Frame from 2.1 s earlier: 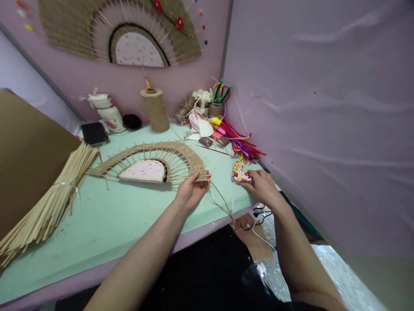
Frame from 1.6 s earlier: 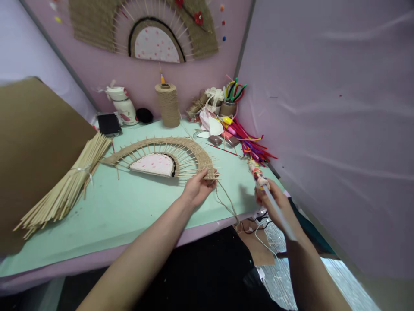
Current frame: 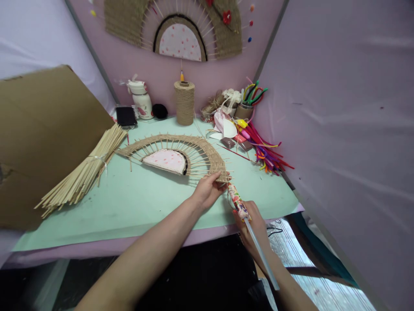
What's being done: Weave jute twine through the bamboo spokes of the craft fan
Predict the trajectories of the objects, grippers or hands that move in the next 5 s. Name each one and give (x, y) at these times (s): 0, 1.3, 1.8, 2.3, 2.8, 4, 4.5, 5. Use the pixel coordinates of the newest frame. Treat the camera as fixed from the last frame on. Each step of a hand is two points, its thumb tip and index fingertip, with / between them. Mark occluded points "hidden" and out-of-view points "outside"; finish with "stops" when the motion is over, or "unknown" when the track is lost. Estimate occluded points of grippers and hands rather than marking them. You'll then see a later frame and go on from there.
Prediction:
floral patterned hot glue gun: (238, 201) (237, 202) (240, 202) (270, 188) (274, 194) stops
loose strand of jute twine: (228, 199) (228, 199) (228, 199) (228, 199) (231, 194) (235, 180) (235, 180) (232, 178)
right hand: (235, 210)/(234, 205) (235, 210)/(234, 208) (237, 212)/(235, 213) (272, 194)/(272, 183) (227, 200)/(231, 190) (236, 177)/(240, 180) (234, 178)/(239, 183) (230, 175)/(234, 180)

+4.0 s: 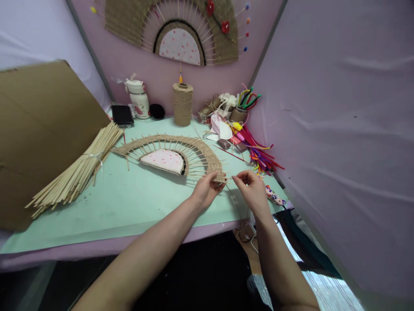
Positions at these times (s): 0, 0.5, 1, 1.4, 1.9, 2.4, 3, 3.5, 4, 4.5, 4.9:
loose strand of jute twine: (232, 179) (232, 180) (228, 178) (226, 181) (238, 186) (232, 187) stops
left hand: (219, 172)/(220, 171) (217, 171)/(219, 170) (216, 172)/(218, 170) (215, 182)/(219, 180) stops
right hand: (234, 176)/(237, 179) (231, 177)/(236, 182) (228, 174)/(231, 179) (225, 177)/(229, 181) (240, 178)/(238, 176) (227, 192)/(228, 190) (226, 191)/(225, 190) (225, 195)/(232, 182) (225, 192)/(229, 189) (225, 192)/(226, 187) (226, 193)/(229, 188)

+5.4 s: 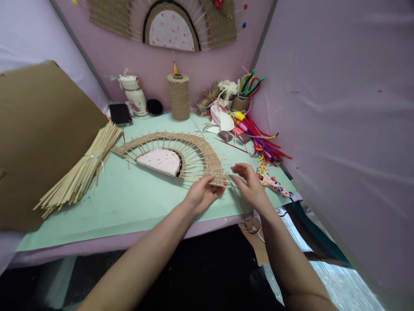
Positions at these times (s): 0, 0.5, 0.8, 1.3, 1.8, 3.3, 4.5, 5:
woven jute and bamboo craft fan: (177, 153) (178, 153) (177, 153) (176, 154) (176, 155) (169, 187) (167, 189) (160, 194)
loose strand of jute twine: (232, 177) (234, 174) (233, 172) (227, 173) (225, 172) (217, 190) (209, 189) (211, 193)
left hand: (215, 176)/(221, 173) (215, 176)/(220, 173) (215, 176)/(220, 173) (212, 174)/(217, 171) (214, 177)/(219, 172) (182, 228)/(198, 232) (167, 232)/(195, 218) (156, 244)/(187, 229)
right hand: (233, 175)/(236, 166) (236, 172)/(236, 174) (232, 168)/(232, 171) (225, 169)/(228, 176) (223, 169)/(228, 175) (216, 189)/(218, 192) (209, 187)/(212, 186) (212, 194)/(214, 188)

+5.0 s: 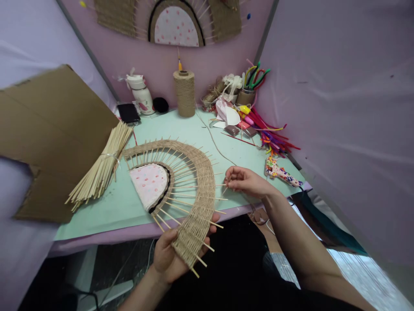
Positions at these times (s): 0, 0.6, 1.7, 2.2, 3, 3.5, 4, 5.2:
woven jute and bamboo craft fan: (180, 185) (179, 186) (178, 191) (175, 195) (181, 194) (162, 187) (171, 167) (155, 159)
loose strand of jute twine: (226, 182) (227, 179) (218, 167) (218, 167) (232, 165) (232, 165) (221, 166) (223, 144)
left hand: (180, 228)/(207, 215) (178, 232)/(204, 219) (182, 248)/(204, 227) (177, 259)/(202, 232) (197, 255)/(213, 222) (145, 207)/(157, 201) (145, 190)/(152, 191) (134, 182)/(141, 180)
right hand: (226, 184)/(226, 179) (227, 177)/(228, 179) (219, 166)/(217, 170) (217, 165)/(219, 163) (206, 168)/(205, 166) (195, 167)/(198, 163) (223, 177)/(214, 169) (225, 148)/(219, 138)

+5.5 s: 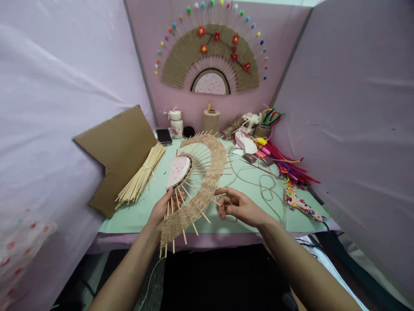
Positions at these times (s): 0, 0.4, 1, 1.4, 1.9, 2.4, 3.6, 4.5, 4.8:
woven jute and bamboo craft fan: (198, 177) (199, 183) (201, 184) (205, 187) (205, 189) (204, 189) (211, 203) (188, 178) (175, 176)
loose strand of jute twine: (226, 199) (238, 194) (242, 192) (241, 189) (245, 190) (246, 188) (253, 182) (251, 179) (240, 174)
left hand: (174, 190)/(181, 192) (175, 193)/(181, 194) (174, 194)/(181, 197) (177, 194)/(183, 198) (177, 196)/(183, 198) (177, 195)/(184, 199) (183, 210)/(190, 212) (171, 180)/(171, 175) (182, 157)/(182, 144)
right hand: (224, 207)/(214, 196) (238, 191)/(239, 195) (242, 188)/(242, 195) (239, 186)/(238, 192) (247, 188)/(249, 194) (248, 188)/(250, 193) (253, 180)/(251, 187) (212, 139)/(214, 146) (189, 140)/(192, 146)

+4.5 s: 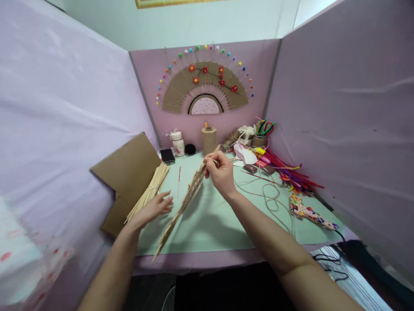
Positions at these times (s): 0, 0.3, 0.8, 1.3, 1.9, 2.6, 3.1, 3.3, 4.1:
woven jute and bamboo craft fan: (189, 197) (178, 196) (179, 188) (179, 185) (180, 181) stops
loose strand of jute twine: (249, 192) (238, 188) (234, 186) (190, 156) (188, 150) (191, 149) (193, 150) (192, 149) (198, 146)
left hand: (175, 199)/(176, 194) (182, 178)/(182, 165) (178, 170)/(183, 164) (181, 159)/(183, 158) (180, 157)/(181, 159) (181, 157)/(183, 153) (190, 146)/(190, 144) (189, 149)/(189, 148) (189, 150)/(190, 150)
right hand: (207, 159)/(210, 165) (188, 161)/(191, 166) (192, 159)/(193, 165) (191, 156)/(192, 163) (193, 144)/(194, 147) (197, 146)/(197, 147) (194, 151)/(195, 153) (194, 151)/(195, 153) (202, 146)/(202, 148)

